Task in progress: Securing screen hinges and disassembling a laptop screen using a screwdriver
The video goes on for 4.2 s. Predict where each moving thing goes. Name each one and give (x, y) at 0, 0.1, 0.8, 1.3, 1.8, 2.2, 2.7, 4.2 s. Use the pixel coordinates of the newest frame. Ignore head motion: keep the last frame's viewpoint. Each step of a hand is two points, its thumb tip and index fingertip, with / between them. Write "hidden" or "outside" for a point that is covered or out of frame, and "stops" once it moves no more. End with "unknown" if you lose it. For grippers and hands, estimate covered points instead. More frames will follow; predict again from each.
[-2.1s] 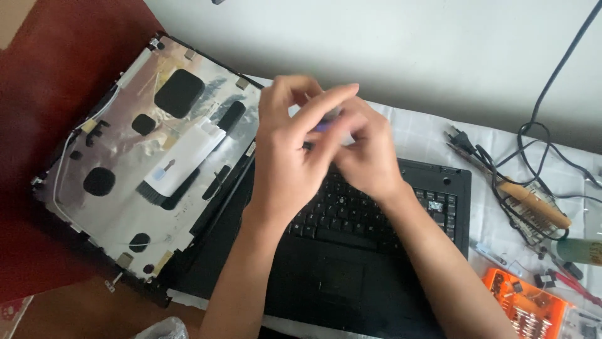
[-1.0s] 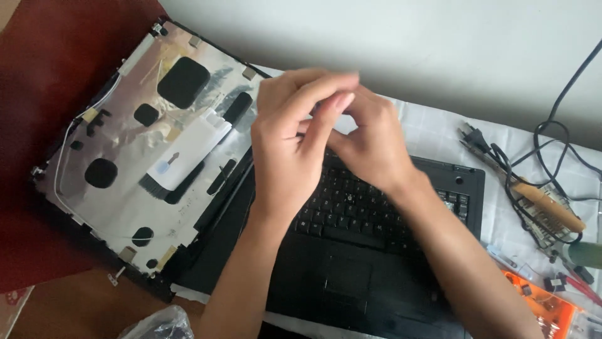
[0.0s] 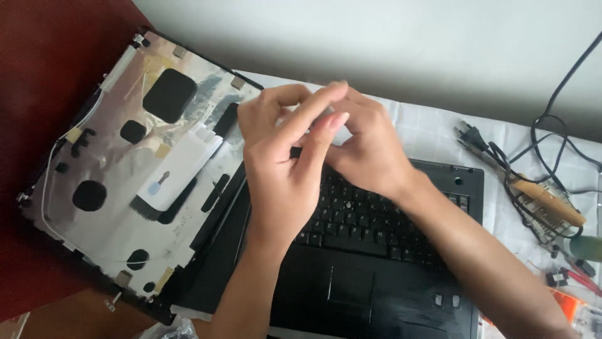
blue screwdriver: (331, 119) (328, 113) hidden hidden (322, 111) (320, 114) (346, 117) outside
left hand: (334, 114)/(342, 89) (323, 112)/(335, 84) (320, 118)/(331, 93) (311, 104)/(307, 79) (314, 106)/(330, 89) (316, 105)/(333, 87) (346, 126)/(328, 75) outside/(498, 325)
right hand: (311, 131)/(299, 121) (306, 141)/(298, 117) (316, 134)/(319, 119) (294, 136)/(288, 124) (314, 136)/(303, 117) (303, 133)/(322, 114) (326, 138)/(347, 124) outside

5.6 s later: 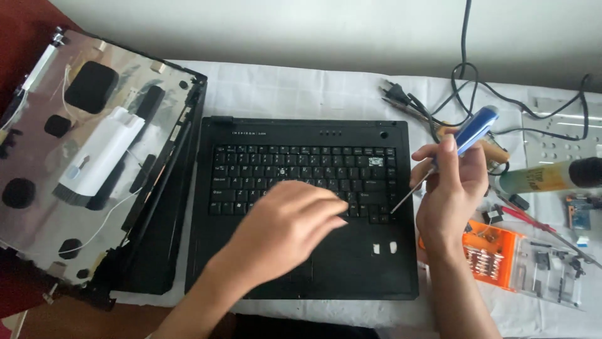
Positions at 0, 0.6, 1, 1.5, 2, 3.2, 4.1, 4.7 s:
blue screwdriver: (453, 151) (422, 155) (411, 159) (413, 153) (421, 153) hidden (409, 153) (409, 153)
white cleaning brush: (100, 155) (100, 155) (100, 155) (260, 98) (295, 103) (289, 99) stops
foil-lined laptop lid cover: (75, 162) (75, 162) (75, 162) (75, 162) (75, 162) (78, 172) (83, 167) (313, 190)
left hand: (342, 227)/(346, 212) (271, 199)/(271, 175) (125, 166)/(71, 138) (251, 118)/(253, 79) (288, 115)/(292, 86) (39, 234)/(8, 226) (7, 258)/outside (239, 219)/(223, 182)
right hand: (451, 139)/(445, 136) (415, 146)/(409, 144) (401, 149)/(393, 147) (407, 148)/(395, 144) (414, 153)/(421, 153) (266, 133)/(277, 92) (199, 91)/(209, 86) (436, 195)/(425, 209)

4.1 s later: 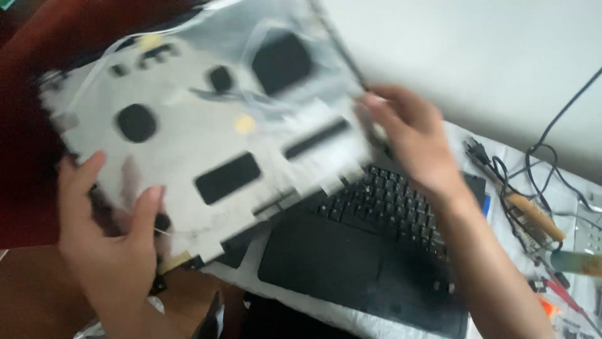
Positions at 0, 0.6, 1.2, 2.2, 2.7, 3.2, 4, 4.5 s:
foil-lined laptop lid cover: (212, 127) (394, 210) (382, 215) stops
LCD screen panel: hidden (212, 128) (212, 128) (182, 122) (173, 132) (175, 142) (163, 138) (273, 113)
black Dell screen bezel: hidden (244, 174) (244, 174) (244, 174) (244, 174) (219, 135) (222, 143) (187, 199)
left hand: (151, 190)/(98, 159) (350, 218)/(347, 180) (333, 208)/(326, 174) (112, 172)/(65, 164) (120, 176)/(70, 153) (105, 174)/(31, 166) (71, 174)/(35, 148) (158, 146)/(121, 99)
right hand: (368, 99)/(361, 94) (515, 249)/(497, 258) (477, 247)/(475, 250) (270, 114)/(280, 82) (265, 108)/(279, 72) (302, 91)/(302, 78) (321, 84)/(304, 76) (457, 71)/(401, 70)

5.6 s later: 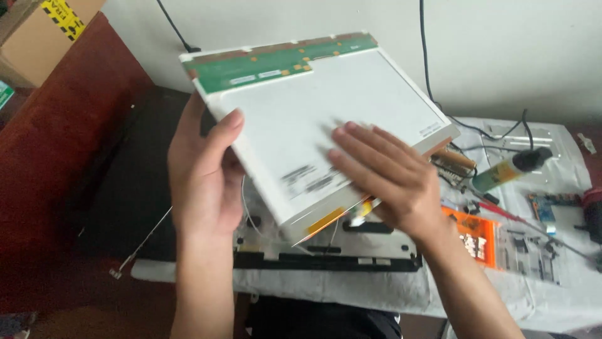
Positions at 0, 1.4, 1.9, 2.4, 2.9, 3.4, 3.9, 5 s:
LCD screen panel: (320, 127) (325, 237) (389, 323) (359, 294) (346, 289) (339, 301) (342, 306) (337, 303)
left hand: (239, 118)/(224, 77) (276, 206)/(274, 185) outside/(422, 335) (376, 299)/(371, 298) (353, 275)/(349, 272) (347, 302)/(345, 301) (354, 308)/(349, 299) (349, 276)/(356, 277)
right hand: (342, 173)/(331, 156) (394, 238)/(406, 252) (411, 315)/(397, 308) (395, 294)/(398, 296) (372, 278)/(410, 303) (371, 307)/(389, 311) (372, 315)/(383, 317) (362, 292)/(396, 314)

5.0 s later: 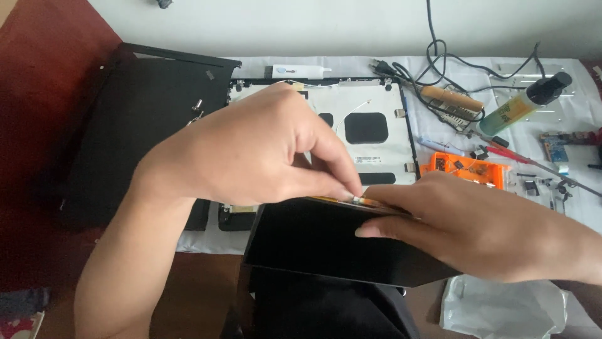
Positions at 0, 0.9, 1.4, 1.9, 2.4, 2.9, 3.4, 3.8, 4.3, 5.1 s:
LCD screen panel: (339, 240) (319, 204) (322, 230) (321, 239) stops
metal hinge bracket: (191, 118) (191, 118) (191, 118) (191, 118) (239, 146) (323, 168) (337, 175) (342, 179) (352, 170) (323, 156)
left hand: (349, 197)/(357, 199) (266, 119)/(283, 105) (253, 206)/(244, 195) (166, 154)/(156, 141) (257, 137)/(266, 132) (325, 174)/(324, 152) (320, 178)/(321, 176) (321, 189)/(325, 181) (319, 187)/(324, 183) (295, 161)/(298, 154)
right hand: (366, 226)/(402, 245) (396, 192)/(450, 206) (390, 224)/(394, 232) (396, 210)/(396, 193) (407, 177)/(386, 163) (417, 167)/(417, 152) (426, 190)/(438, 160) (412, 190)/(415, 180) (410, 196)/(410, 188) (456, 161)/(451, 159)

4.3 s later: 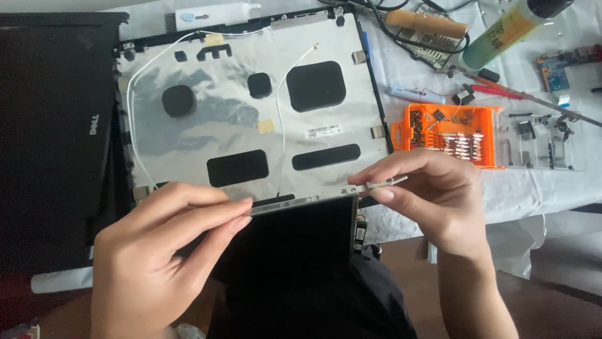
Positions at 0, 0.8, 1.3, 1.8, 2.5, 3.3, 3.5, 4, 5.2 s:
metal hinge bracket: (263, 207) (248, 154) (248, 154) (243, 154) (253, 156) (264, 151) (263, 151) (261, 152) (253, 159)
left hand: (244, 208)/(248, 203) (220, 161)/(222, 150) (222, 164)/(229, 151) (217, 163)/(223, 155) (228, 162)/(232, 153) (240, 160)/(246, 148) (241, 159)/(245, 149) (238, 161)/(243, 150) (228, 168)/(234, 155)
right hand: (376, 192)/(376, 182) (436, 118)/(429, 116) (441, 104)/(438, 106) (438, 135)/(440, 131) (432, 137)/(430, 131) (448, 138)/(438, 135) (445, 128)/(442, 135) (462, 124)/(447, 119) (432, 132)/(429, 132)

